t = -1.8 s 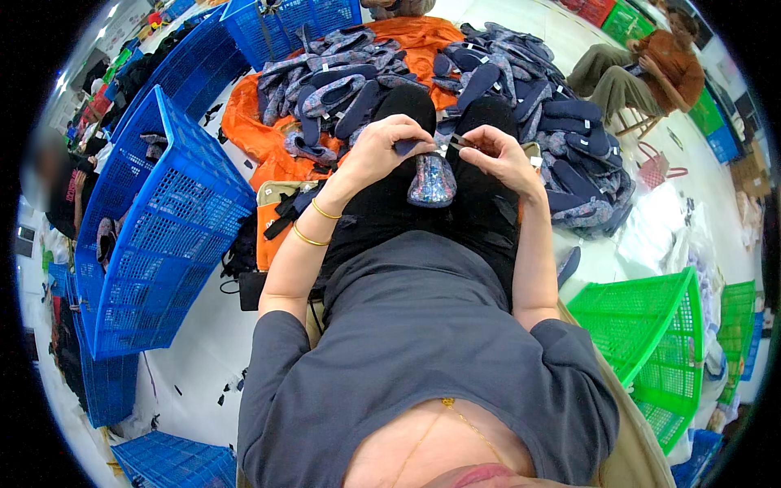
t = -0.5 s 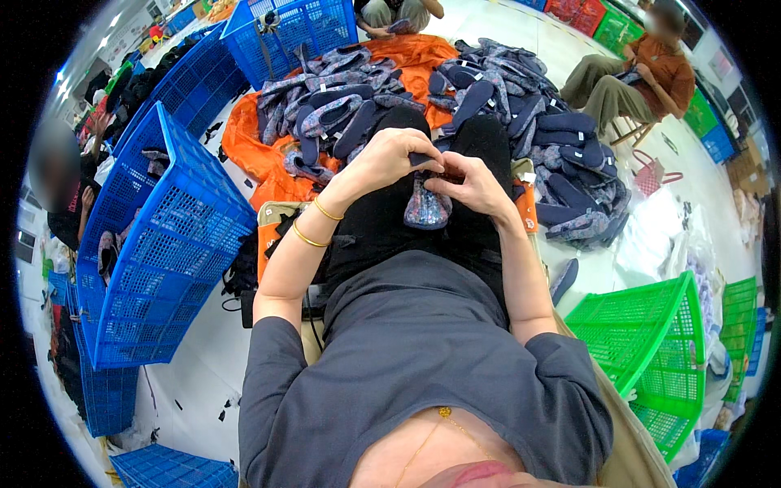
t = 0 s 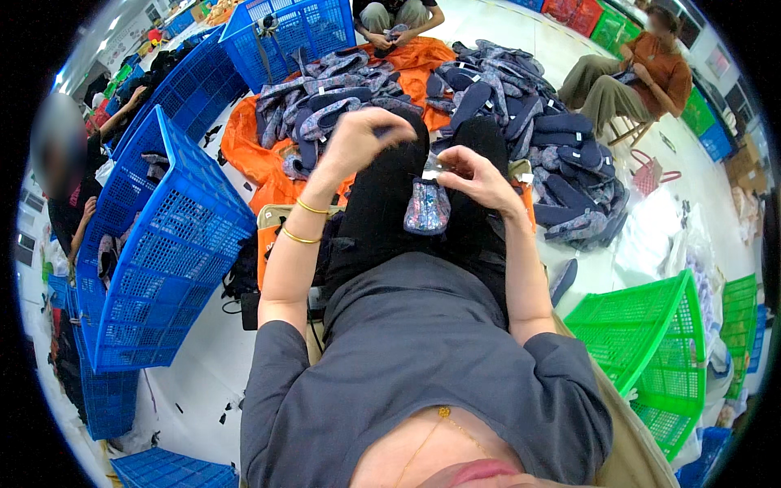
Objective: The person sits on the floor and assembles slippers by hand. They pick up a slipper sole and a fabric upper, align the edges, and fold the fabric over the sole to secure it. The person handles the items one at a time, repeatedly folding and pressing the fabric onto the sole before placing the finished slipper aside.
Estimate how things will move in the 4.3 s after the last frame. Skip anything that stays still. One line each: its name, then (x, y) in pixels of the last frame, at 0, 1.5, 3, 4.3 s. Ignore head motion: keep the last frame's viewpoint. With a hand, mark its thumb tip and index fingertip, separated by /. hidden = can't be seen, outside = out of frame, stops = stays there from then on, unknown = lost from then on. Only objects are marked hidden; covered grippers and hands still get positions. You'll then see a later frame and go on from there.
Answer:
floral slipper with navy sole: (427, 205) (426, 214) (425, 211) (412, 146)
small dark thread snips: (447, 168) (445, 169) (441, 180) (461, 150)
left hand: (406, 140)/(405, 133) (414, 181)/(416, 184) (413, 174)/(415, 176) (420, 194)/(379, 134)
right hand: (439, 182)/(439, 165) (441, 177)/(441, 169) (434, 187)/(433, 187) (429, 150)/(435, 158)

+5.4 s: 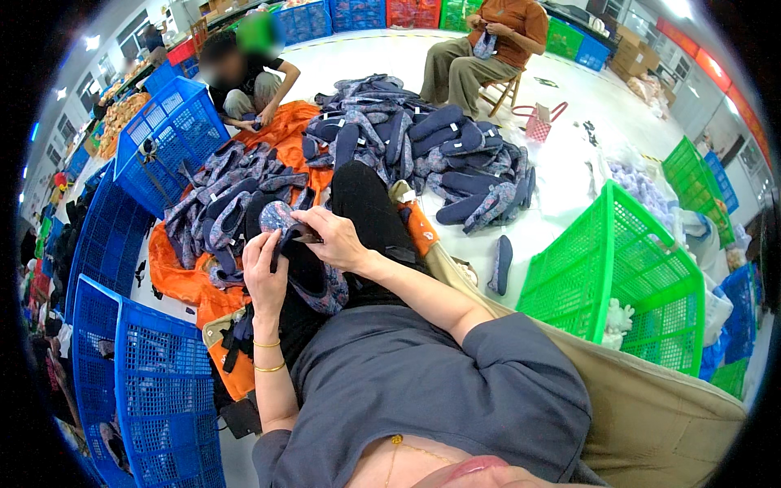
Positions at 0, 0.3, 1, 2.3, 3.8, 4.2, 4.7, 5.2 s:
floral slipper with navy sole: (303, 256) (304, 261) (322, 258) (316, 252) (318, 233) (290, 203) (310, 229) (317, 223)
small dark thread snips: hidden hidden hidden (328, 200) hidden (330, 184) (305, 203) (323, 192)
left hand: (277, 257)/(276, 232) (273, 262)/(275, 241) (277, 259)/(284, 245) (280, 239)/(278, 233) (263, 223)/(258, 221) (239, 212)/(249, 208) (257, 233)/(271, 224) (273, 223)/(281, 227)
right hand: (306, 240)/(297, 216) (314, 242)/(294, 225) (306, 228)/(311, 234) (307, 210)/(304, 214) (303, 222)/(293, 233) (309, 190)/(305, 201) (302, 216)/(302, 192) (311, 206)/(320, 187)

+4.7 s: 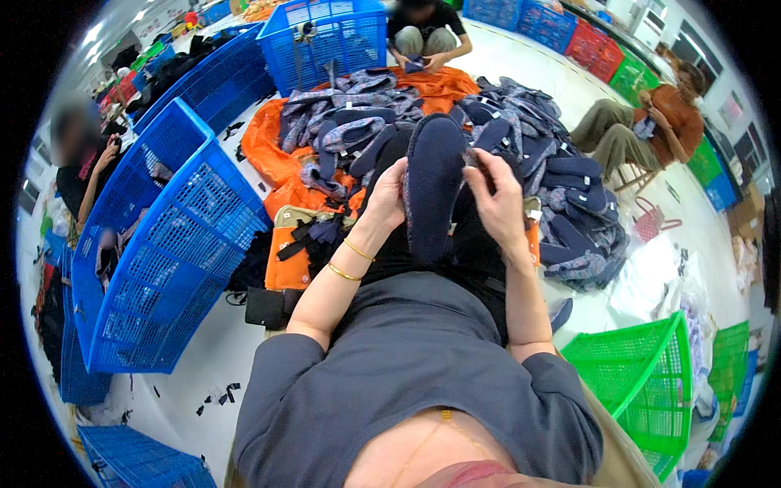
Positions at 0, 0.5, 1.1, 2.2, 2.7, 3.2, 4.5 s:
floral slipper with navy sole: (433, 185) (443, 185) (415, 173) (407, 160) (421, 162) stops
floral slipper with navy sole: hidden hidden hidden hidden (579, 220) (585, 197) (475, 121)
small dark thread snips: (473, 163) (495, 165) (482, 172) (529, 139) hidden hidden (504, 134)
left hand: (406, 158)/(424, 159) (434, 160)/(437, 168) (432, 176)/(420, 177) (445, 124)/(430, 124) (431, 119)/(434, 102) (439, 135)/(441, 126) (466, 154)/(469, 145)
right hand: (466, 172)/(475, 153) (479, 169)/(494, 159) (470, 177)/(486, 168) (511, 128)/(507, 140) (570, 220)/(567, 224) (578, 203)/(575, 207) (494, 123)/(477, 132)

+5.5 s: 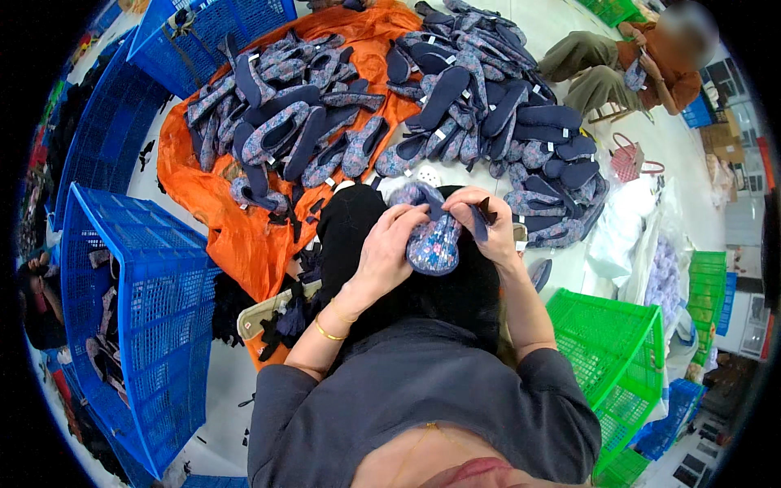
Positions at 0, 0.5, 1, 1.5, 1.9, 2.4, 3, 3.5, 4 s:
floral slipper with navy sole: (428, 232) (441, 255) (429, 254) (413, 236) (412, 237) (414, 241) (411, 255) (412, 257) (435, 199)
small dark thread snips: (484, 211) (500, 205) (504, 184) (463, 211) (454, 206) (470, 177) (463, 225) (450, 227) (485, 197)
navy fabric strip: (478, 224) (447, 223) (460, 206) (414, 205) (422, 201) (386, 151) hidden hidden hidden
left hand: (421, 250)/(425, 214) (445, 250)/(442, 223) (453, 238)/(442, 229) (413, 196)/(423, 189) (417, 191)/(429, 186) (391, 161)/(391, 151) (423, 251)/(424, 230) (424, 252)/(426, 231) (430, 228)/(435, 214)
right hand: (452, 209)/(448, 207) (464, 207)/(464, 205) (472, 194)/(475, 185) (458, 225)/(461, 202) (435, 220)/(444, 197) (461, 187)/(462, 177) (459, 239)/(463, 220) (442, 241)/(446, 221) (470, 203)/(453, 198)

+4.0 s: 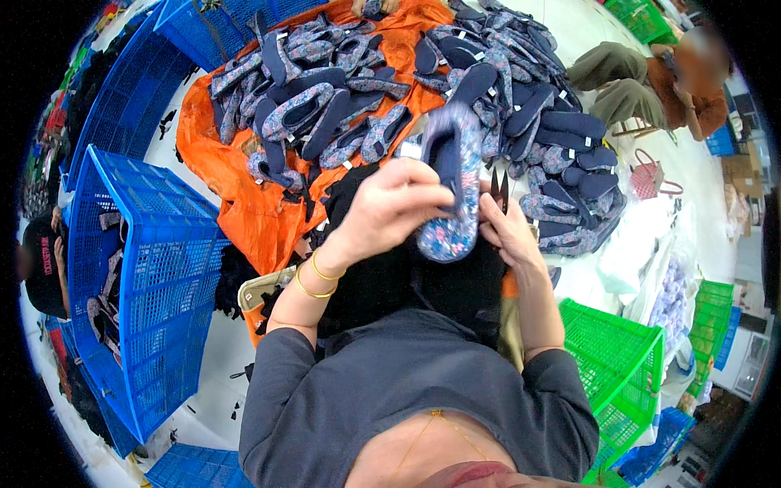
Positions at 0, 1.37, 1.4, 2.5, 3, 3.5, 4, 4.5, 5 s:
floral slipper with navy sole: (448, 185) (468, 151) (469, 152) (474, 157) (455, 159) (431, 187) (447, 214) (480, 218) (337, 77)
small dark thread snips: (500, 192) hidden hidden hidden hidden hidden (472, 176) (568, 173) (536, 102)
left hand: (441, 215)/(446, 200) (400, 127)/(395, 122) (395, 125)/(391, 123) (344, 93)/(360, 96) (356, 107)/(370, 114) (392, 141)/(406, 153) (438, 183)/(449, 190) (375, 161)/(379, 161) (343, 62)/(338, 67)
right hand: (484, 196)/(468, 190) (505, 176)/(462, 171) (505, 176)/(465, 171) (508, 186)/(473, 186) (466, 205)/(433, 199) (504, 229)/(512, 202) (475, 195)/(483, 172) (542, 177)/(543, 158) (520, 99)/(512, 101)

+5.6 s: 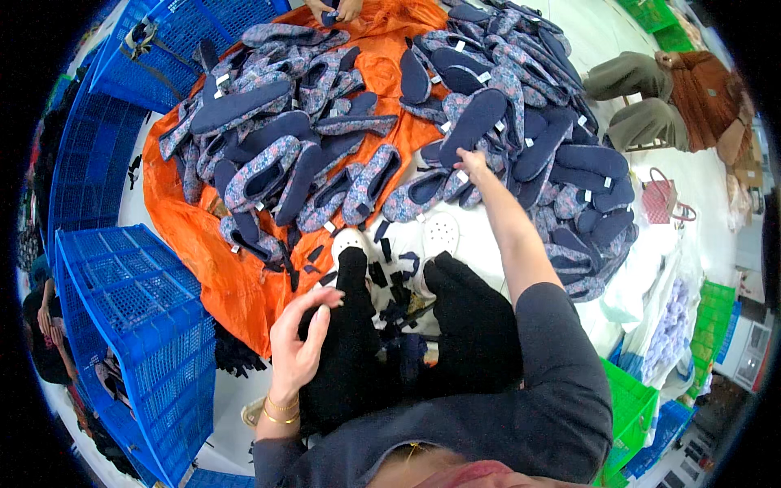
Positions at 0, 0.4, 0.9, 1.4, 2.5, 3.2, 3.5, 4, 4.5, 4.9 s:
floral slipper with navy sole: (472, 126) (461, 128) (456, 280) (431, 374) (411, 393) (418, 386) (417, 389) (419, 391) (418, 414) (418, 417)
small dark thread snips: (533, 275) (499, 325) (452, 384) (534, 388) (466, 401) (463, 392) (452, 390) (475, 384) (456, 409) (454, 409)
left hand: (324, 311)/(329, 295) (343, 308)/(348, 291) (438, 340)/(423, 288) (425, 405)/(440, 375) (418, 410)/(422, 407) (406, 405)/(402, 397) (404, 407)/(401, 400) (407, 410)/(405, 402) (416, 426)/(422, 425) (431, 426)/(440, 424)
right hand: (455, 148)/(457, 154) (456, 142)/(461, 156) (470, 334)/(455, 339) (503, 387)/(497, 369) (440, 395)/(441, 393) (449, 403)/(456, 380) (436, 403)/(440, 380) (454, 390)/(457, 378) (442, 423)/(455, 399) (437, 424)/(451, 397)

